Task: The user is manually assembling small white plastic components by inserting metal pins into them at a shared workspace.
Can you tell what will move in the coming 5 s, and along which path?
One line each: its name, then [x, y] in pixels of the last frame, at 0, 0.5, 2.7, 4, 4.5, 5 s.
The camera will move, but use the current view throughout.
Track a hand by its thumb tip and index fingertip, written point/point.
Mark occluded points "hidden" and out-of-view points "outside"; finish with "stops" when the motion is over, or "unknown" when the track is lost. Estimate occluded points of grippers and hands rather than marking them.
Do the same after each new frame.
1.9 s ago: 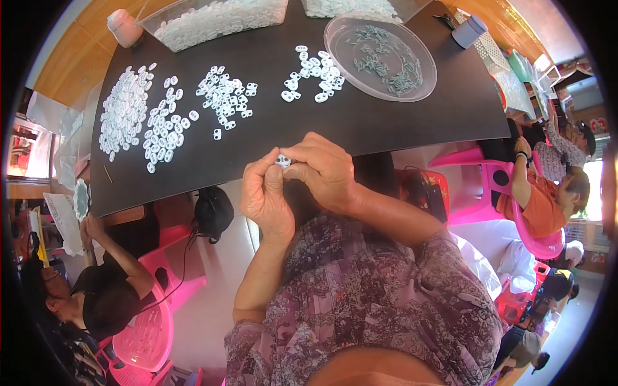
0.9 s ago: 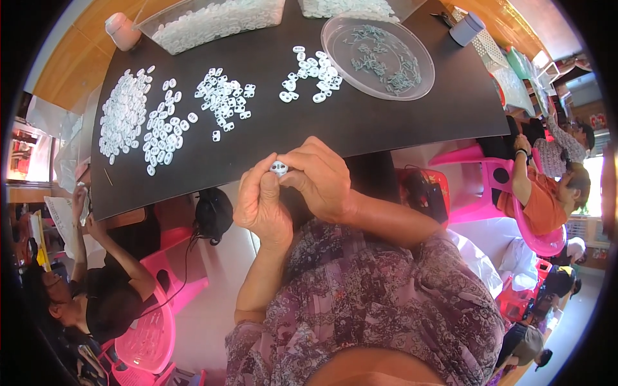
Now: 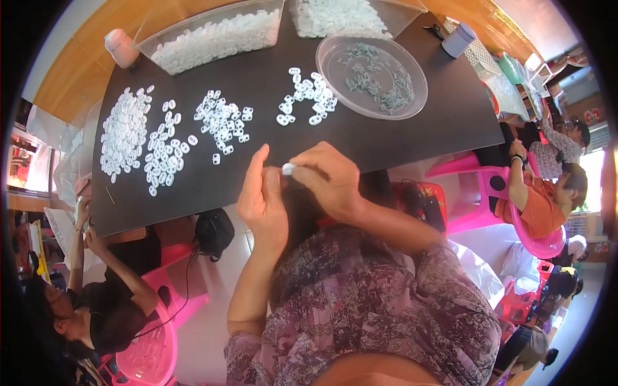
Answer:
white plastic assembly with pin: [289, 169] [336, 68] hidden hidden hidden hidden
small white two-hole plastic insert: hidden hidden [280, 154] [281, 169] [283, 173] [284, 174]
left hand: [271, 167]/[270, 153] [286, 125]/[292, 121] [281, 153]/[281, 150] [282, 169]/[285, 164] [285, 173]/[286, 165] [285, 175]/[287, 166]
right hand: [298, 172]/[294, 162] [346, 71]/[345, 61] [332, 66]/[334, 66] [298, 164]/[295, 156] [294, 168]/[293, 160] [294, 169]/[294, 163]

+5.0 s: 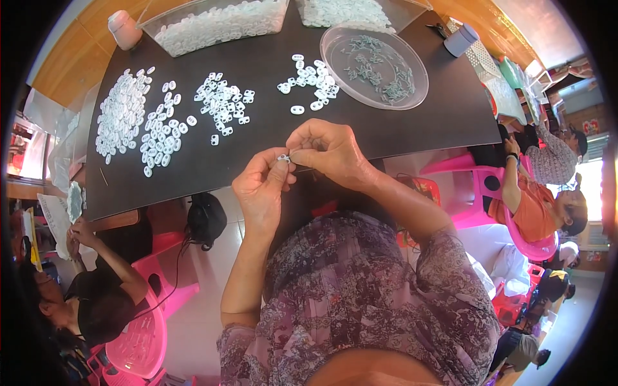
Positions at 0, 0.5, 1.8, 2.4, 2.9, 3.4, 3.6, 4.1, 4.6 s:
small white two-hole plastic insert: [283, 158] [283, 160] [279, 161] [280, 162] [286, 167] [276, 157] [270, 156] [272, 155] [277, 154]
small grey metal pin: [289, 158] [288, 160] [285, 162] [286, 163] [284, 158] [281, 153] [275, 151] [277, 149] [281, 149]
white oval plastic cover: [297, 110] [297, 110] [297, 110] [297, 110] [297, 110] [297, 110] [293, 109] [291, 124] [287, 140]
left hand: [284, 159]/[286, 151] [284, 159]/[286, 153] [280, 164]/[285, 156] [281, 165]/[276, 147] [287, 170]/[286, 150] [279, 160]/[273, 143] [273, 158]/[268, 141] [274, 156]/[272, 142] [279, 156]/[279, 142]
right hand: [294, 154]/[294, 147] [294, 156]/[295, 150] [290, 160]/[288, 154] [292, 161]/[290, 156] [293, 163]/[295, 165] [303, 134]/[298, 123] [303, 113]/[299, 108] [295, 120]/[288, 117] [292, 137]/[285, 132]

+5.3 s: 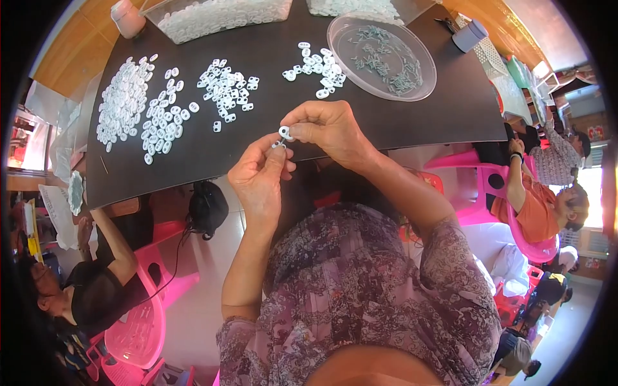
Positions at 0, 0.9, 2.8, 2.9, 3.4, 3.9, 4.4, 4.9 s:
small white two-hole plastic insert: [278, 145] [286, 143] [290, 154] [290, 154] [289, 154] [288, 163] [308, 131] [368, 37]
small grey metal pin: [283, 140] [286, 138] [290, 147] [288, 149] [287, 149] [287, 159] hidden hidden
white oval plastic cover: [286, 133] [286, 138] [290, 147] [289, 149] [287, 149] [288, 159] [310, 128] [369, 34]
left hand: [280, 145]/[281, 135] [285, 142]/[281, 127] [283, 151]/[281, 135] [280, 152]/[279, 139] [278, 153]/[280, 139] [275, 164]/[278, 158] [284, 125]/[287, 114] [289, 83]/[289, 78]
right hand: [292, 129]/[287, 126] [297, 137]/[290, 133] [296, 158]/[293, 138] [295, 159]/[292, 139] [293, 160]/[293, 140] [288, 164]/[293, 150] [314, 134]/[313, 121] [373, 39]/[371, 27]

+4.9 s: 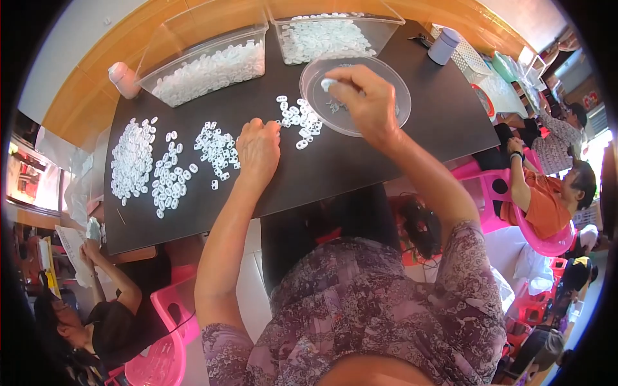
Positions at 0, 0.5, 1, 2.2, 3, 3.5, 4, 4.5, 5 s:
small white two-hole plastic insert: [328, 86] [319, 4] hidden hidden hidden hidden hidden hidden hidden
white oval plastic cover: [328, 84] [319, 3] hidden hidden hidden hidden hidden hidden hidden
small white two-hole plastic insert: hidden hidden hidden hidden hidden hidden [265, 168] [271, 184] [272, 187]
left hand: [273, 136]/[272, 132] [279, 135]/[273, 132] [282, 137]/[281, 137] [257, 124]/[259, 121] [272, 162]/[275, 160] [277, 171]/[281, 166] [265, 166]/[270, 163] [265, 182]/[273, 180] [265, 185]/[273, 186]
right hand: [333, 87]/[330, 75] [323, 4]/[321, 1] [308, 2]/outside [319, 113]/[315, 105] [349, 88]/[348, 85] [329, 84]/[334, 84] [329, 94]/[332, 92] [299, 170]/[295, 165] [286, 184]/[283, 179]

